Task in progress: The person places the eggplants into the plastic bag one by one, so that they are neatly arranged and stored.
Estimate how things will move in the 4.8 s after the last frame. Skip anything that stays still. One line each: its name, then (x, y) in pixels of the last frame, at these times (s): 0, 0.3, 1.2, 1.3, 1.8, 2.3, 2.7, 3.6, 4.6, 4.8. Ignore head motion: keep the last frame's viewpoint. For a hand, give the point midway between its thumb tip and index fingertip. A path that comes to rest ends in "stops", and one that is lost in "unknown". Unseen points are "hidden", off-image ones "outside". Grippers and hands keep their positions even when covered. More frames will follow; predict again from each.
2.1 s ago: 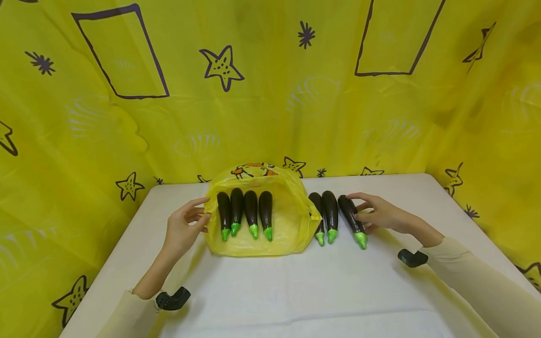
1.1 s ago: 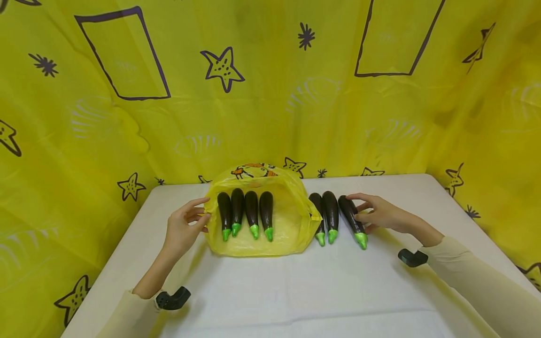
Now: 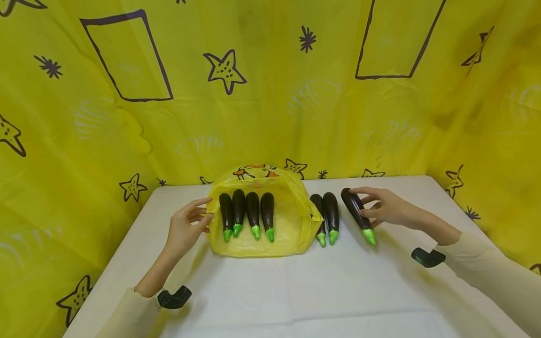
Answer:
dark purple eggplant with green stem: (358, 214) (360, 214) (359, 215) (358, 215) (352, 218) (338, 220) (322, 223) (278, 231) (243, 215) (239, 211)
right hand: (360, 204) (362, 203) (362, 206) (361, 207) (354, 210) (341, 211) (323, 215) (276, 220) (240, 203) (237, 200)

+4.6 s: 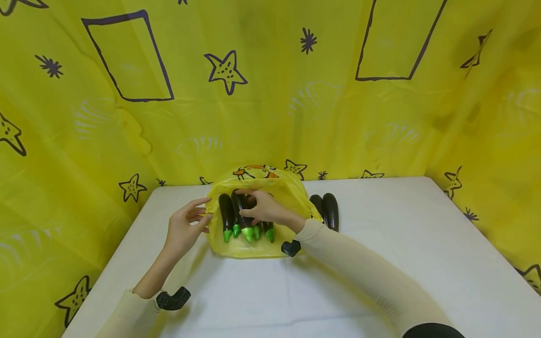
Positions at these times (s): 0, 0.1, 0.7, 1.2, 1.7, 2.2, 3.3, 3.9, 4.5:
dark purple eggplant with green stem: (243, 215) (239, 212) (233, 208) stops
right hand: (240, 203) (237, 200) (237, 199) (235, 197) (236, 198) (239, 201) (263, 226) (281, 216) (313, 195)

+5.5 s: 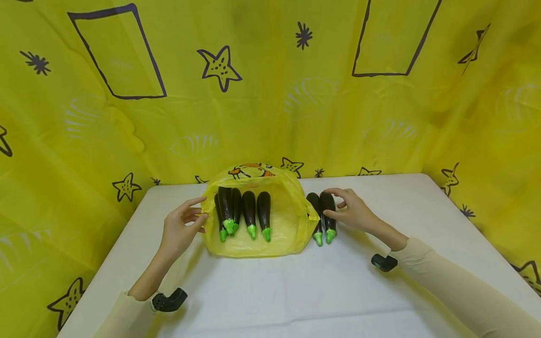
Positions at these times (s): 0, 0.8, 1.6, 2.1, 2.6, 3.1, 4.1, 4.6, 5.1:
dark purple eggplant with green stem: (329, 215) (330, 215) (330, 215) (332, 214) (334, 209) (333, 204) (304, 212) (286, 218) (265, 227)
right hand: (329, 203) (331, 206) (331, 206) (334, 206) (336, 201) (336, 196) (306, 204) (287, 210) (266, 219)

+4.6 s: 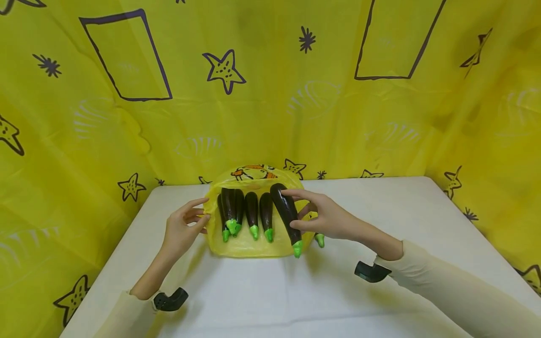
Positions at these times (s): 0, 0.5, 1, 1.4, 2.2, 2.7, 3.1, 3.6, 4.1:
dark purple eggplant with green stem: (287, 217) (268, 226) (257, 224) (253, 215) (243, 208) stops
right hand: (289, 210) (268, 219) (257, 214) (253, 207) (248, 197) (247, 196) (247, 197) (247, 199) (248, 208)

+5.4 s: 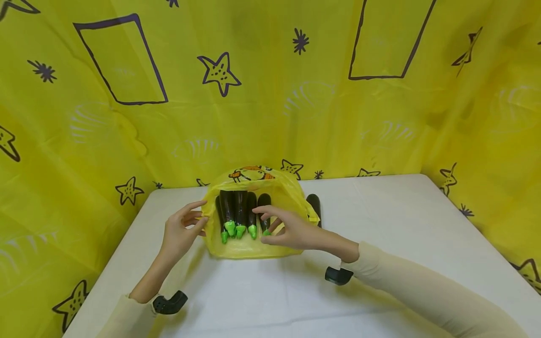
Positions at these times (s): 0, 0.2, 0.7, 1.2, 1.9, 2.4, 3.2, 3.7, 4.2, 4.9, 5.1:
right hand: (261, 227) (269, 222) (296, 217) (318, 212) (326, 211) (329, 202) (320, 206) (318, 209) (319, 207) (329, 203) (330, 202)

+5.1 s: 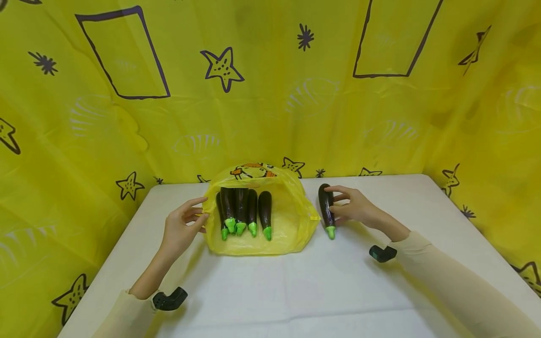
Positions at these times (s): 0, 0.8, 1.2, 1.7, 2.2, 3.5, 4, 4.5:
dark purple eggplant with green stem: (327, 209) (335, 210) (336, 215) (335, 221) (331, 224) (292, 225) (274, 222) (264, 215)
right hand: (332, 201) (340, 201) (340, 207) (340, 213) (336, 216) (295, 218) (276, 215) (265, 207)

